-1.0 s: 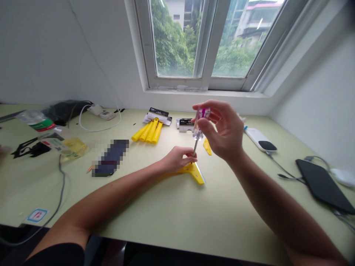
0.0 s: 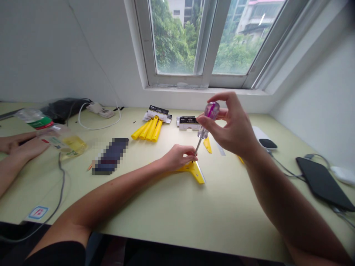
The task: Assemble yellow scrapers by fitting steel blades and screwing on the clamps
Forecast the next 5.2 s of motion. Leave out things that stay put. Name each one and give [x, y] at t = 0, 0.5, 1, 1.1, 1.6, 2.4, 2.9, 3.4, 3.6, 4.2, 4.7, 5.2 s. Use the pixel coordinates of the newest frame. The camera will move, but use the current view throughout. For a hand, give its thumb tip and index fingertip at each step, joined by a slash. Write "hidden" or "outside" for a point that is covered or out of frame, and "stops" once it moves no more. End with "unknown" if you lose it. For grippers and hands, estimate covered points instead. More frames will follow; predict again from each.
purple-handled screwdriver: [204, 130] [211, 129] [211, 130] [215, 131] [209, 131] [216, 125] [213, 122] [218, 126] [216, 138] [208, 143] stops
left hand: [198, 159]/[196, 159] [191, 155]/[192, 156] [187, 172]/[182, 168] [186, 172]/[182, 167] [185, 172]/[181, 167] [184, 172]/[181, 167] [187, 152]/[187, 153] [183, 148]/[184, 148] [182, 157]/[183, 156] [181, 170]/[183, 166] stops
right hand: [202, 120]/[204, 97] [215, 115]/[214, 96] [219, 109]/[219, 107] [229, 112]/[221, 109] [212, 123]/[214, 110] [230, 112]/[229, 105] [226, 110]/[229, 104] [228, 117]/[230, 107] [229, 122]/[231, 117] [217, 128]/[217, 125] [217, 129]/[221, 125] unknown

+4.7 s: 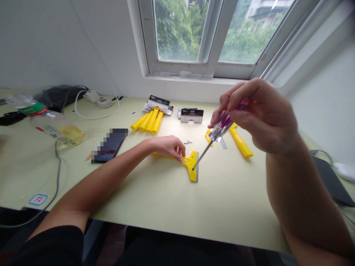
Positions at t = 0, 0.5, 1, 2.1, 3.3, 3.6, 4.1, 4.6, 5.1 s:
purple-handled screwdriver: [216, 134] [217, 135] [217, 136] [212, 139] [220, 140] [218, 137] [218, 136] [220, 134] [230, 131]
left hand: [182, 162]/[183, 158] [182, 161]/[183, 159] [181, 159]/[182, 158] [181, 160]/[181, 158] [204, 170]/[203, 169] [205, 169]/[207, 165] [203, 168]/[202, 165] [204, 169]/[198, 165] [187, 166]/[194, 152]

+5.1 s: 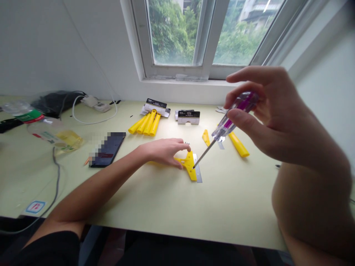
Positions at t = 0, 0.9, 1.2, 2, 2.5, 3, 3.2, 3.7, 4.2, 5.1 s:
purple-handled screwdriver: [220, 132] [227, 111] [228, 111] [232, 111] [231, 112] [230, 113] [230, 113] [238, 104] [242, 115] [236, 162]
yellow scraper handle: [175, 161] [174, 161] [174, 161] [174, 161] [174, 161] [174, 161] [174, 161] [172, 161] [166, 151] [153, 144]
yellow clamp plate: hidden hidden hidden hidden hidden hidden hidden hidden [192, 167] [199, 174]
left hand: [183, 168]/[191, 153] [182, 144]/[183, 143] [181, 142]/[184, 141] [185, 144]/[187, 145] [179, 138]/[180, 142] [176, 137]/[181, 137] [175, 134]/[181, 136] [179, 167]/[183, 158] [178, 152]/[178, 152] [166, 141]/[164, 140]
right hand: [228, 120]/[227, 82] [229, 100]/[244, 63] [231, 97]/[244, 62] [235, 96]/[247, 62] [233, 99]/[246, 63] [233, 99]/[245, 64] [233, 98]/[246, 65] [246, 89]/[269, 48] [239, 97]/[230, 82] [196, 178]/[186, 159]

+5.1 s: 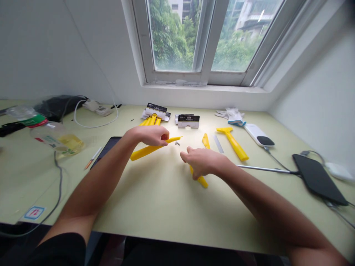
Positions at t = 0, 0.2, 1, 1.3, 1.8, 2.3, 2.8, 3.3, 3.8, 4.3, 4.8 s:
purple-handled screwdriver: [236, 166] [241, 163] [216, 130] [216, 131] [245, 148] [230, 152] [266, 165] [252, 154] [240, 147] [246, 157] [240, 148]
yellow clamp plate: [200, 178] [204, 182] [206, 142] [209, 145] [208, 143] [207, 140] stops
small metal nut: hidden hidden [218, 197] [218, 197] [218, 197] [218, 197] [218, 195] [208, 170] [190, 149] hidden hidden
right hand: [197, 181]/[187, 163] [195, 174]/[188, 165] [211, 136]/[211, 136] [212, 138]/[208, 135] [199, 151]/[197, 147] [191, 151]/[189, 152] [218, 196]/[217, 179] [206, 170]/[211, 160] [190, 147]/[196, 145] [202, 178]/[191, 159] [201, 171]/[198, 158]

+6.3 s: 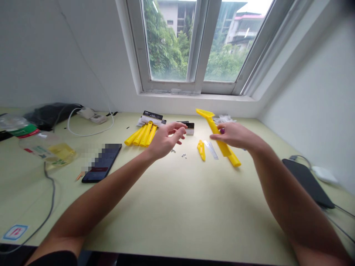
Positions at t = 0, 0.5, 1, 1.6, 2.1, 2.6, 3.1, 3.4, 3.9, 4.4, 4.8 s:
purple-handled screwdriver: [223, 131] [294, 171] [243, 123] [222, 189] [195, 175] [214, 182] stops
yellow scraper handle: [216, 133] [238, 147] stops
yellow scraper with blade: [151, 135] [151, 135] [149, 133] [147, 132] [149, 125] [167, 127] [175, 148] [182, 157] [209, 128] [263, 97] [240, 112]
black and white cardboard sleeve: [153, 118] [153, 118] [153, 118] [153, 118] [154, 116] [180, 112] [182, 129] [187, 136] [196, 154] [199, 147] [187, 129]
right hand: [212, 140]/[221, 140] [232, 147]/[243, 149] [224, 124]/[230, 128] [177, 192]/[175, 190] [193, 176]/[192, 172] [197, 133]/[194, 135] [191, 129]/[192, 131] [194, 133]/[198, 138] [223, 111]/[225, 120] [299, 87]/[297, 96] [273, 93]/[270, 101]

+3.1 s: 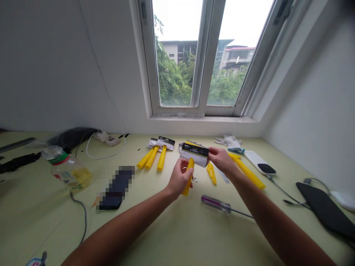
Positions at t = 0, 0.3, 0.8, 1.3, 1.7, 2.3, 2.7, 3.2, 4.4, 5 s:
purple-handled screwdriver: [229, 209] [229, 209] [229, 209] [229, 209] [229, 209] [229, 209] [229, 209] [229, 185] [215, 167] [217, 161]
yellow scraper with blade: [189, 173] [196, 183] [218, 155] [260, 133] [244, 144] [224, 156] [197, 175] [179, 188] [183, 198] [183, 199]
black and white cardboard sleeve: [194, 154] [199, 161] [209, 180] [210, 173] [195, 151] [192, 148] [194, 150] stops
left hand: [197, 168]/[189, 166] [185, 166]/[179, 161] [201, 186]/[206, 182] [197, 169]/[199, 168] [190, 154]/[192, 149] [189, 152]/[190, 149] [199, 160]/[202, 162] [186, 193]/[189, 187] [192, 204]/[198, 201] [191, 204]/[198, 200]
right hand: [201, 154]/[202, 155] [205, 158]/[209, 162] [230, 140]/[232, 147] [289, 125]/[290, 131] [269, 128]/[268, 134] [237, 138]/[239, 142] [214, 153]/[208, 152] [226, 188]/[222, 189] [225, 154]/[217, 165] [220, 146]/[223, 146]

